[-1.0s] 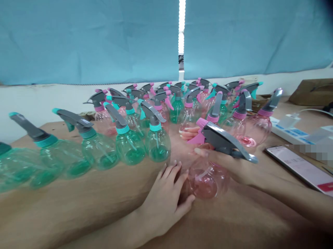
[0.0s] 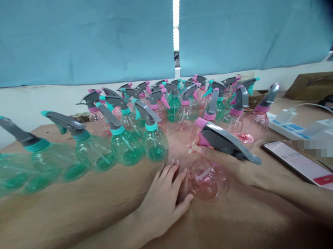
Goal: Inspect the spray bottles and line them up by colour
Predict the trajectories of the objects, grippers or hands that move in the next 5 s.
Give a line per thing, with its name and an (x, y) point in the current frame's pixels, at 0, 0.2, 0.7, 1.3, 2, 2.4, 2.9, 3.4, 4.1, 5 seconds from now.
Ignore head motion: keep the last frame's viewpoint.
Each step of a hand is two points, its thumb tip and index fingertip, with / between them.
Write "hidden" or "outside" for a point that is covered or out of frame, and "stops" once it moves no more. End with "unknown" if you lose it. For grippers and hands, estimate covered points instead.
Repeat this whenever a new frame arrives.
pink spray bottle: (210, 169) (209, 169) (207, 170) (207, 173) (184, 140) (181, 135) stops
pink spray bottle: (208, 120) (208, 120) (208, 120) (208, 120) (208, 120) (208, 120) (208, 120) (208, 120) (207, 128) (236, 182)
left hand: (190, 196)/(187, 174) (190, 196)/(187, 174) (190, 196)/(187, 176) (179, 200)/(178, 179) (167, 202)/(169, 182) (167, 203)/(169, 182) (167, 202)/(169, 182) (166, 201)/(169, 181) (187, 192)/(194, 179) (223, 205)/(210, 156)
right hand: (196, 150)/(204, 154) (195, 146)/(203, 151) (192, 148)/(192, 145) (208, 174)/(208, 152) (180, 142)/(187, 130) (176, 136)/(183, 125) (177, 136)/(183, 128) (188, 141)/(191, 122) (203, 123)/(209, 113) (247, 194)/(227, 172)

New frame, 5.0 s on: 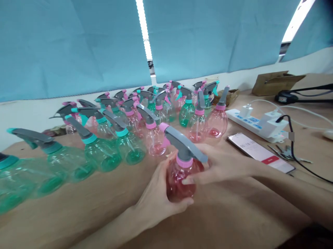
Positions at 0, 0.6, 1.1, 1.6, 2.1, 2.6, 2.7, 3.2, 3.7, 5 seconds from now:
pink spray bottle: (183, 174) (174, 183) (161, 185) (148, 165) (149, 162) (147, 162) (148, 162) (147, 163) (146, 163) (159, 164)
left hand: (187, 196)/(175, 155) (188, 202)/(174, 167) (183, 213)/(170, 166) (160, 200)/(160, 174) (160, 197)/(161, 175) stops
right hand: (188, 183)/(177, 167) (154, 175)/(152, 144) (141, 167)/(144, 162) (151, 149)/(167, 150) (158, 145)/(171, 152) (154, 148)/(163, 150) (156, 148)/(164, 151) (154, 147)/(162, 150) (153, 148)/(161, 150) (163, 144)/(170, 149)

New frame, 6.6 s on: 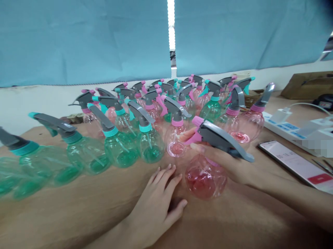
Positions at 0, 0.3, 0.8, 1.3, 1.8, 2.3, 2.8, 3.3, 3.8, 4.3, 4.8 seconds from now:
right hand: (192, 147)/(196, 152) (192, 145)/(199, 153) (200, 147)/(215, 156) (192, 148)/(203, 156) (191, 148)/(202, 155) (194, 151)/(216, 155) (194, 146)/(210, 152) (195, 148)/(214, 155) (192, 149)/(208, 154) (193, 150)/(205, 154) (194, 149)/(214, 155)

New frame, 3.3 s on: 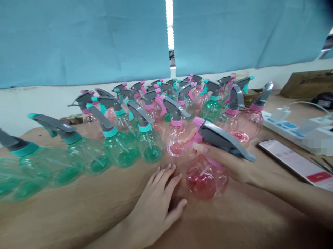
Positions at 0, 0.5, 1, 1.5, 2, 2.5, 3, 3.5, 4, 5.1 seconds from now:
pink spray bottle: (207, 171) (207, 171) (207, 171) (207, 172) (208, 173) (206, 176) (205, 182) (214, 175) hidden (203, 127)
right hand: (194, 147)/(213, 155) (191, 149)/(207, 153) (192, 150)/(204, 153) (194, 148)/(213, 154) (196, 145)/(206, 156) (191, 150)/(189, 150) (196, 162)/(204, 159) (214, 174)/(209, 152) unknown

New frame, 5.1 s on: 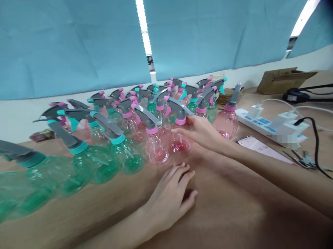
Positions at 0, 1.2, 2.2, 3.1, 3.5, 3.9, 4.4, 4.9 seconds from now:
pink spray bottle: (201, 116) (200, 122) (206, 125) (202, 224) (189, 227) (163, 210) (169, 196) (168, 196)
left hand: (194, 193)/(196, 175) (192, 189)/(195, 173) (192, 188)/(196, 173) outside/(196, 184) outside/(187, 184) (166, 218)/(159, 182) (160, 212)/(158, 184) (159, 211)/(159, 185)
right hand: (175, 130)/(186, 130) (195, 118)/(204, 109) (206, 124)/(212, 119) outside/(184, 178) (160, 217)/(155, 193) (142, 179)/(148, 173) (160, 166)/(169, 171) (159, 173)/(166, 176)

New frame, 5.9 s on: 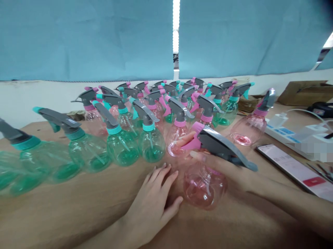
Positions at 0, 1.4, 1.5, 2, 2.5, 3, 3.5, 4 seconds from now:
right hand: (193, 160)/(185, 149) (199, 152)/(204, 157) (198, 152)/(205, 158) (194, 151)/(213, 159) (197, 153)/(206, 158) (194, 152)/(203, 159) (195, 154)/(206, 161) (196, 151)/(212, 160)

